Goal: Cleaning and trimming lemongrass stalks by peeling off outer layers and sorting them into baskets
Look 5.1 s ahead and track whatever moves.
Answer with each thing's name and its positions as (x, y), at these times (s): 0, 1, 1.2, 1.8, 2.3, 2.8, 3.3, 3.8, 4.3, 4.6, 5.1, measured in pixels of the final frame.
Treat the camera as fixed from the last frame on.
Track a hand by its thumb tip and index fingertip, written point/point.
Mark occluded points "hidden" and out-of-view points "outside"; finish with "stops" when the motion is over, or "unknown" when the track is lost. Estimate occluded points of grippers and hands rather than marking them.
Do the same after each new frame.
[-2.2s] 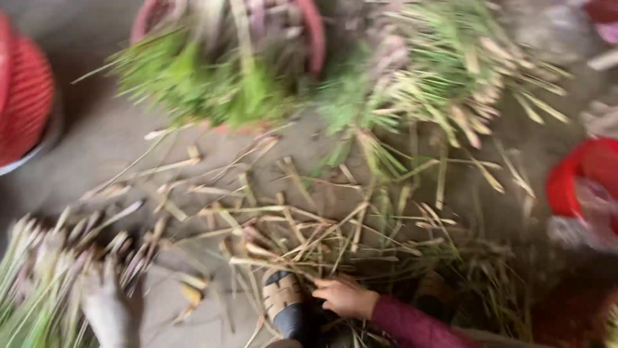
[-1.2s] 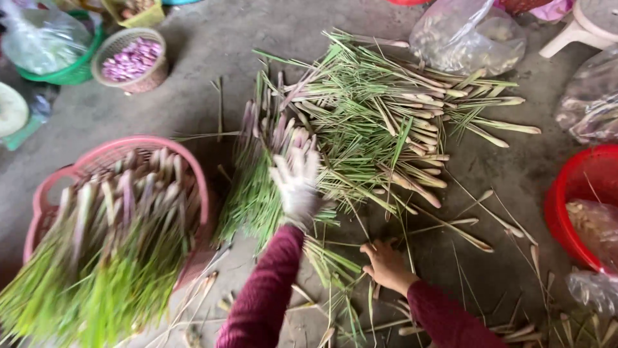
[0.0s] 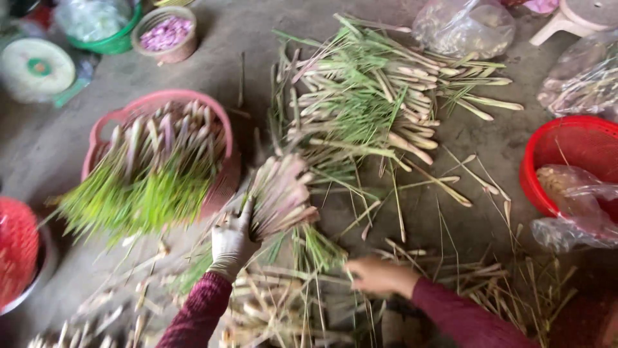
large bunch of lemongrass: (256, 213) (249, 264) (245, 271) stops
handful of peeled lemongrass stalks: hidden hidden (337, 207) (359, 267) (327, 273) (432, 228) (453, 237) (388, 222) (474, 228) (399, 229) (510, 203)
lemongrass stalk: hidden hidden hidden hidden hidden hidden hidden (357, 241) (423, 226) hidden hidden
lemongrass stalk: hidden hidden hidden hidden hidden hidden hidden hidden hidden (382, 267) (348, 243)
left hand: (257, 240)/(250, 195) (303, 217)/(308, 205) (319, 225)/(320, 222) (359, 300)/(358, 294) (340, 288)/(332, 285) (343, 252)/(348, 251) (339, 235)/(337, 237) (358, 243)/(369, 237) (345, 281)/(346, 268) (380, 273)/(381, 252) (342, 258)/(347, 254)
right hand: (355, 286)/(344, 269) (369, 312)/(363, 289) (388, 253)/(381, 239) (351, 246)/(349, 230) (347, 291)/(337, 262) (403, 245)/(402, 221) (440, 239)/(429, 236) (379, 237)/(382, 232) (437, 198)/(431, 197) (384, 245)/(392, 238) (471, 194)/(467, 176)

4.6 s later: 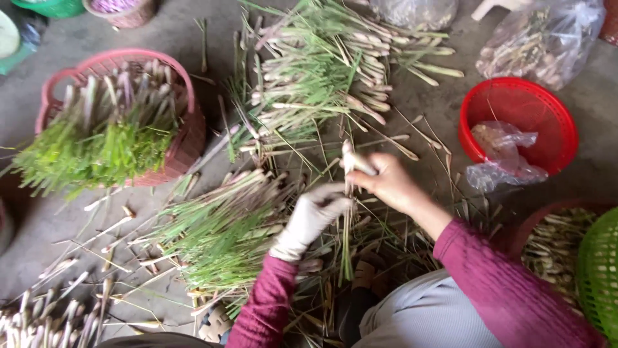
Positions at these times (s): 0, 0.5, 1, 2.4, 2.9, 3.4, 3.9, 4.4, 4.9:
handful of peeled lemongrass stalks: (361, 164) (451, 145) (368, 156) (342, 183) (343, 180) (336, 181) (333, 187) (348, 176) (354, 170)
lemongrass stalk: (348, 198) (318, 180) hidden hidden hidden hidden hidden hidden hidden
lemongrass stalk: hidden hidden hidden (309, 224) (312, 219) (317, 225) (321, 225) (313, 196) hidden
left hand: (346, 202)/(347, 187) (313, 193)/(318, 191) (299, 222)/(297, 219) (322, 201)/(319, 197) (320, 192)/(319, 192) (301, 176)/(318, 158) (306, 174)/(317, 153) (323, 203)/(331, 203) (348, 192)/(357, 202)
right hand: (349, 179)/(355, 174) (420, 140)/(417, 126) (350, 155)/(349, 163) (328, 193)/(326, 190) (324, 196)/(328, 179) (322, 191)/(325, 183) (311, 204)/(320, 196) (342, 171)/(357, 184) (339, 180)/(334, 163)

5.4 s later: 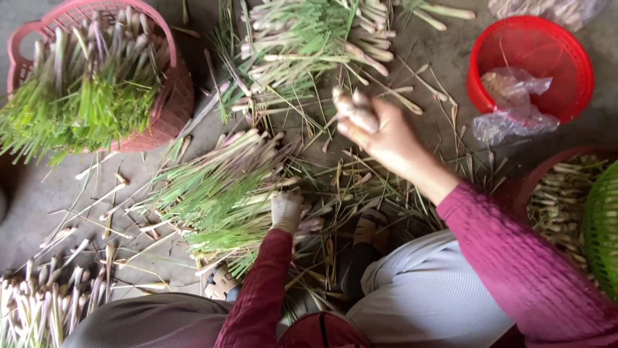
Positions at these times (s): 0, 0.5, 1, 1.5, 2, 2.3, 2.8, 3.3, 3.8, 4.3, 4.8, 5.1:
handful of peeled lemongrass stalks: (359, 114) (356, 140) (362, 162) (358, 176) (405, 152) (454, 135) (385, 155) (366, 161) (309, 162) (252, 188) (393, 139) (399, 149)
lemongrass stalk: hidden (331, 174) (342, 189) (338, 202) (388, 139) (431, 125) hidden hidden hidden hidden hidden hidden
pinkish lemongrass stalk: hidden hidden hidden hidden hidden hidden (312, 191) (312, 186) (227, 198) (218, 181) (380, 120) (380, 130)
left hand: (304, 203)/(299, 200) (320, 142)/(320, 129) (345, 191)/(342, 201) (330, 202)/(324, 220) (328, 236)/(322, 247) (320, 199)/(312, 196) (312, 179)/(311, 173) (310, 192)/(314, 182) (227, 211)/(231, 207) (204, 200)/(212, 192) (322, 197)/(307, 188) (321, 197)/(309, 192)
right hand: (343, 124)/(346, 118) (331, 152)/(337, 142) (333, 177)/(344, 168) (327, 194)/(337, 187) (400, 150)/(391, 157) (432, 134)/(442, 122) (364, 163)/(366, 149) (358, 164)/(367, 166) (300, 181)/(293, 147) (226, 206)/(243, 193) (360, 143)/(367, 128) (374, 155)/(384, 144)

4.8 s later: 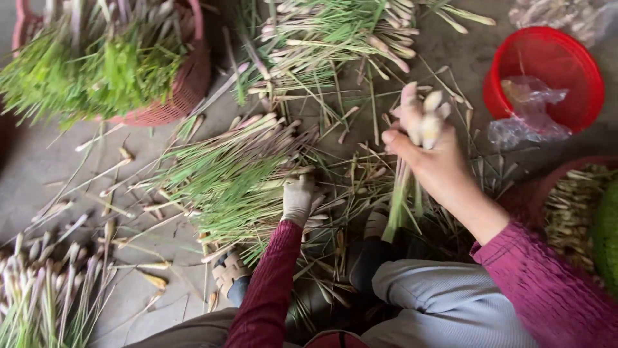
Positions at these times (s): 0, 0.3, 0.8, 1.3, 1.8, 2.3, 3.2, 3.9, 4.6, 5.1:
handful of peeled lemongrass stalks: (420, 130) (417, 143) (384, 154) (348, 136) (381, 99) (380, 140) (350, 151) (325, 167) (396, 130) (386, 142)
pinkish lemongrass stalk: (408, 111) (399, 123) hidden hidden hidden hidden hidden hidden hidden hidden
thin lemongrass stalk: hidden hidden (352, 188) (231, 170) outside hidden hidden hidden hidden hidden
left hand: (323, 189)/(309, 179) (323, 188)/(311, 183) (350, 165)/(352, 147) (235, 177)/(243, 158) (239, 207)/(249, 198) (288, 187)/(280, 188) (322, 161)/(314, 145) (277, 148)/(270, 125) (312, 207)/(309, 209) (339, 179)/(337, 175)
right hand: (386, 133)/(393, 118) (392, 147)/(401, 137) (363, 161)/(369, 142) (345, 149)/(343, 128) (369, 97)/(377, 90) (366, 147)/(368, 136) (322, 153)/(331, 141) (296, 160)/(305, 141) (364, 130)/(372, 125) (366, 150)/(372, 141)

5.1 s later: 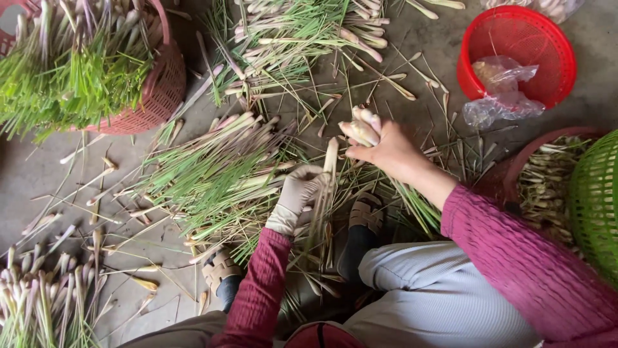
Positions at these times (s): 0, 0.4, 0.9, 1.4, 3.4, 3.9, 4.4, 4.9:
handful of peeled lemongrass stalks: (369, 137) (367, 134) (407, 127) (370, 88) hidden hidden hidden hidden
small handful of lemongrass stalks: hidden hidden hidden hidden (324, 183) (301, 155) (363, 108) (365, 116)
lemongrass stalk: (326, 179) (314, 166) (277, 146) hidden hidden hidden hidden hidden
left hand: (329, 178)/(327, 174) (325, 169)/(316, 164) (285, 152)/(279, 151) (344, 158)/(320, 95) (325, 175)/(327, 170) (297, 164)/(304, 160) (292, 216)/(288, 214) (280, 179)/(280, 170)
right hand: (350, 147)/(356, 138) (351, 149)/(353, 134) (398, 133)/(393, 109) (360, 65)/(352, 52) (345, 165)/(347, 156) (378, 138)/(386, 122) (351, 112)/(347, 118) (351, 116)/(350, 126)

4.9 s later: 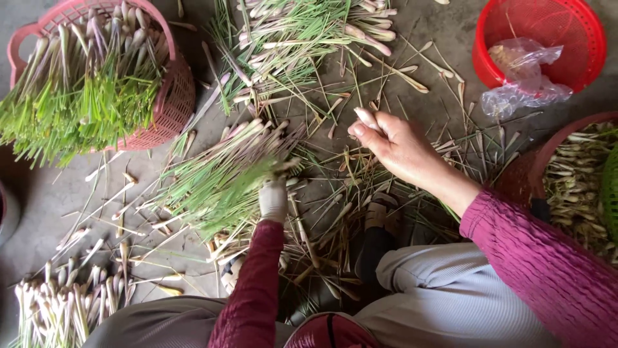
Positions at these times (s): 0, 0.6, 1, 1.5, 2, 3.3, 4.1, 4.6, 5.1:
small handful of lemongrass stalks: (371, 124) (361, 126) (342, 127) (344, 132) (384, 99) (354, 130) (403, 93) (385, 118) (376, 122)
pair of lemongrass stalks: hidden (283, 143) (303, 149) (309, 153) (296, 156) (340, 179) hidden hidden hidden
left hand: (292, 185)/(292, 175) (293, 153)/(285, 157) (310, 141)/(306, 113) (325, 148)/(320, 157) (307, 158)/(312, 165) (340, 172)/(335, 177) (300, 221)/(290, 227) (342, 249)/(344, 245) (258, 186)/(254, 181)
right hand: (356, 125)/(356, 134) (344, 138)/(345, 136) (311, 135)/(314, 135) (322, 140)/(326, 145) (373, 101)/(381, 109) (341, 153)/(346, 155) (387, 102)/(386, 83) (365, 119)/(371, 127) (357, 127)/(364, 140)

